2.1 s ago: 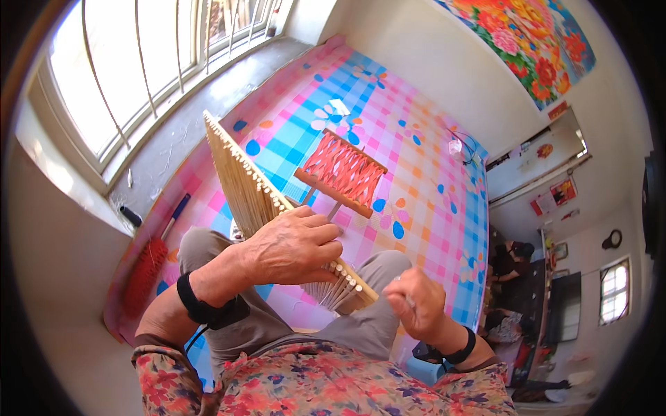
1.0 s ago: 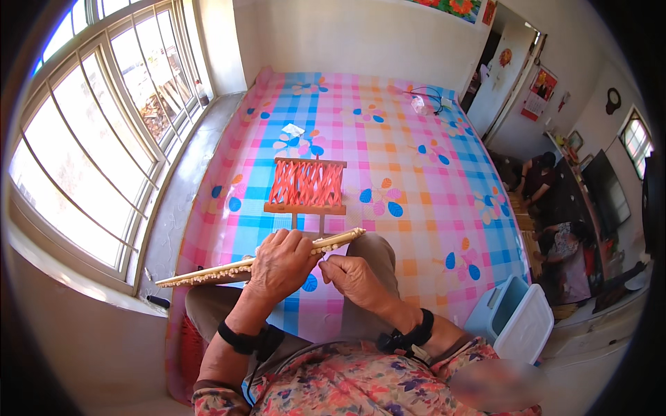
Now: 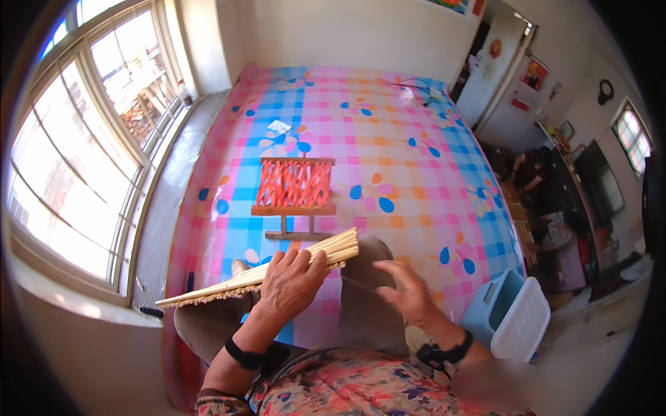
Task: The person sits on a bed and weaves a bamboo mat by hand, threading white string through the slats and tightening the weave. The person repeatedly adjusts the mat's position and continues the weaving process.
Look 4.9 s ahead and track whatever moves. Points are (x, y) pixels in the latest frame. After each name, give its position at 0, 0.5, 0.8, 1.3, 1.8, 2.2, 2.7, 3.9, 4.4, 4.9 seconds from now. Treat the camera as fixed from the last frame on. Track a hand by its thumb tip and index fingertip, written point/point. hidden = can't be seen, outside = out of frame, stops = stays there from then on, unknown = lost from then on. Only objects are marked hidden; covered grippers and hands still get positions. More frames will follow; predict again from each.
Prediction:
bamboo slat mat: (262, 275) (305, 247) (296, 255) (269, 269) (295, 266) (296, 262) (296, 263) (279, 273) stops
needle with white string: (359, 284) hidden hidden hidden (359, 314) (373, 318) (369, 272) (337, 271) stops
left hand: (323, 273)/(319, 257) (302, 255)/(307, 234) (301, 255)/(305, 240) (319, 263)/(314, 253) (322, 298)/(319, 283) (319, 298)/(320, 286) (317, 304)/(319, 293) stops
right hand: (376, 292)/(378, 262) (331, 280)/(326, 283) (304, 294)/(308, 299) (335, 319)/(336, 320) (378, 337)/(375, 342) (376, 327)/(373, 334) (377, 278)/(377, 261) (354, 284)/(345, 276) (357, 281)/(348, 279) (350, 284)/(348, 276)

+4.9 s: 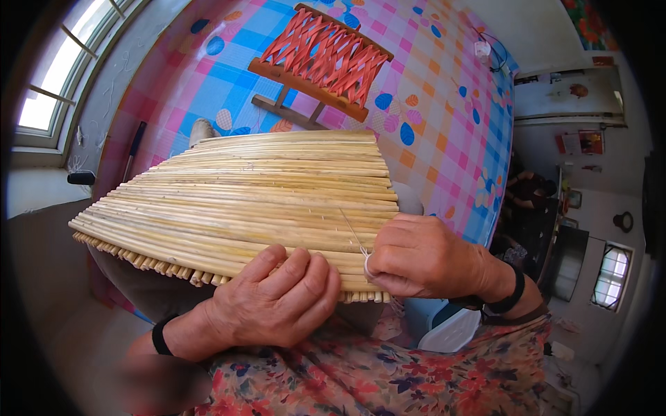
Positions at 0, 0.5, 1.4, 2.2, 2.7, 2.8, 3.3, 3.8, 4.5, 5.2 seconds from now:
bamboo slat mat: (262, 208) (267, 203) (306, 207) (302, 211) (287, 205) (288, 200) (235, 190) (306, 219) (315, 229) (341, 241)
needle with white string: (360, 246) (368, 246) (370, 308) (377, 287) (387, 271) (397, 262) (434, 231) (461, 222) (374, 219) (382, 237)
left hand: (317, 292)/(327, 271) (316, 289)/(326, 269) (336, 269)/(345, 242) (331, 262)/(353, 242) (332, 242)/(341, 221) (323, 238)/(324, 219) (321, 206)/(325, 181) (315, 177)/(312, 154) (332, 190)/(333, 168) (361, 212)/(348, 195)
right hand: (369, 276)/(378, 272) (377, 264)/(384, 258) (388, 360)/(379, 356) (408, 315)/(403, 316) (420, 303)/(421, 302) (437, 295)/(438, 294) (503, 272)/(501, 269) (551, 247)/(564, 220) (378, 237)/(398, 203) (378, 262)/(382, 246)

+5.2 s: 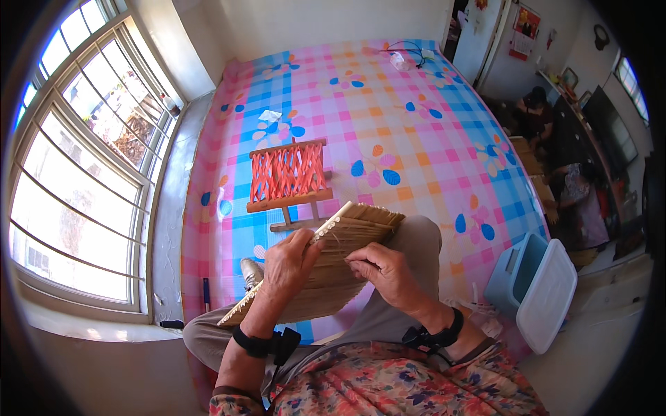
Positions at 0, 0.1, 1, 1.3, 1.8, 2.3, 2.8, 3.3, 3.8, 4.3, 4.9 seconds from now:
bamboo slat mat: (325, 268) (326, 270) (326, 272) (328, 272) (332, 270) (360, 278) (357, 277) (355, 275) stops
left hand: (322, 245)/(311, 240) (324, 245)/(313, 241) (324, 248)/(313, 245) (323, 248)/(315, 247) (341, 266)/(331, 261) (390, 309)/(383, 297) (388, 312)/(389, 296) stops
right hand: (351, 266)/(348, 255) (351, 260)/(346, 250) (344, 251)/(340, 238) (345, 253)/(341, 239) (361, 263)/(357, 254) (414, 309)/(408, 306) (421, 308)/(416, 306) (432, 318)/(424, 313) (433, 314)/(423, 303) (429, 312)/(421, 301) (427, 311)/(420, 301)

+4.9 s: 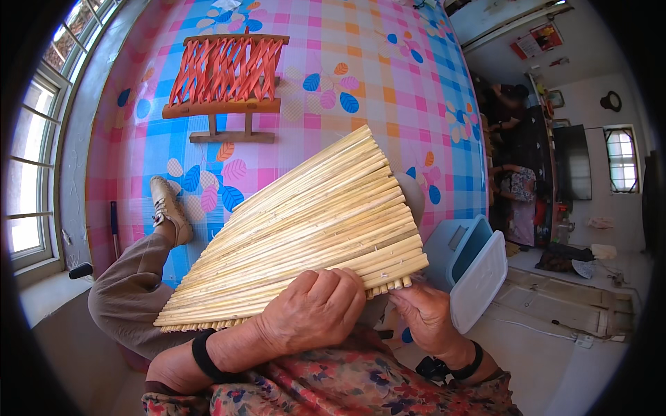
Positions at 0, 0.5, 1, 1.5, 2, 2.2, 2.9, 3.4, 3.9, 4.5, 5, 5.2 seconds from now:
bamboo slat mat: (306, 235) (307, 234) (308, 233) (306, 234) (303, 232) (303, 232) (298, 232) (297, 233) (286, 232) (274, 242) (277, 248) (275, 249)
needle with white string: hidden hidden hidden hidden hidden hidden hidden hidden (345, 262) (347, 278) stops
right hand: (391, 301)/(386, 289) (389, 300)/(385, 288) (386, 296)/(382, 282) (386, 294)/(381, 278) (389, 291)/(384, 282) (394, 291)/(382, 284) (389, 283)/(381, 288) (385, 279)/(379, 281) (389, 269)/(374, 259) (443, 252)/(437, 239) (418, 251)/(414, 245) (417, 254)/(414, 249)

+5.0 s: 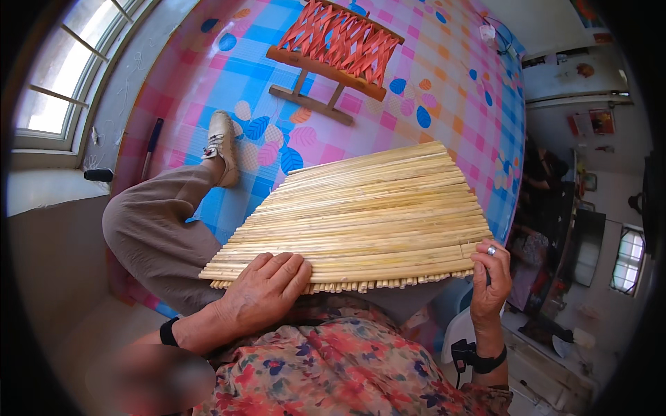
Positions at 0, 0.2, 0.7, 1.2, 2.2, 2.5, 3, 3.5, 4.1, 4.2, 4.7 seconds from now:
bamboo slat mat: (361, 224) (359, 223) (357, 223) (327, 227) (352, 222) (363, 222) (361, 214) (366, 231) (386, 214) (395, 215) (366, 147)
left hand: (295, 293)/(309, 266) (292, 294)/(306, 267) (290, 292)/(302, 267) (254, 296)/(244, 276) (203, 282)/(203, 265) (231, 281)/(237, 265) (283, 287)/(287, 257) (275, 277)/(288, 260) (268, 292)/(279, 279) (266, 292)/(279, 279) (207, 216)/(206, 188)
right hand: (475, 264)/(473, 258) (474, 266)/(473, 261) (465, 279)/(475, 264) (451, 294)/(457, 278) (444, 293)/(445, 282) (435, 297)/(438, 286) (432, 296)/(436, 286) (473, 251)/(442, 243) (467, 269)/(450, 246) (472, 277)/(456, 251) (441, 243)/(436, 218)

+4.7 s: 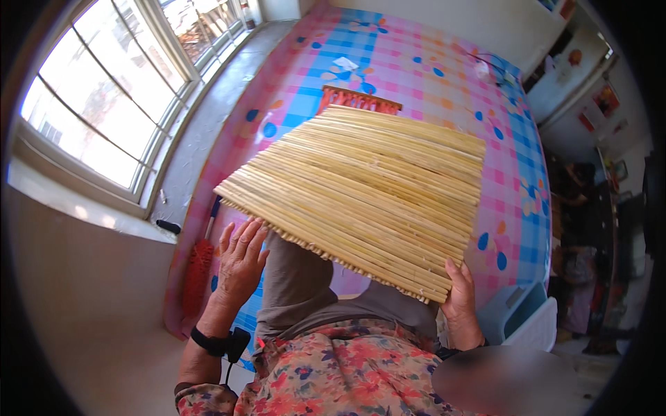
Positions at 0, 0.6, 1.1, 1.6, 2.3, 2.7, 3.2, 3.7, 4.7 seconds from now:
bamboo slat mat: (369, 194) (351, 188) (353, 186) (350, 184) (344, 184) (347, 183) (364, 183) (364, 183) (346, 187)
left hand: (263, 252)/(264, 229) (262, 251)/(262, 226) (259, 241)/(264, 222) (242, 239)/(242, 218) (236, 236)/(241, 215) (235, 242)/(241, 221) (276, 257)/(280, 235) (358, 282)/(376, 260) (370, 284)/(387, 259)
right hand: (448, 261)/(444, 243) (447, 263)/(440, 249) (446, 265)/(440, 252) (447, 265)/(444, 250) (449, 264)/(445, 248) (443, 268)/(440, 251) (429, 266)/(422, 252) (422, 265)/(413, 251) (444, 259)/(445, 253)

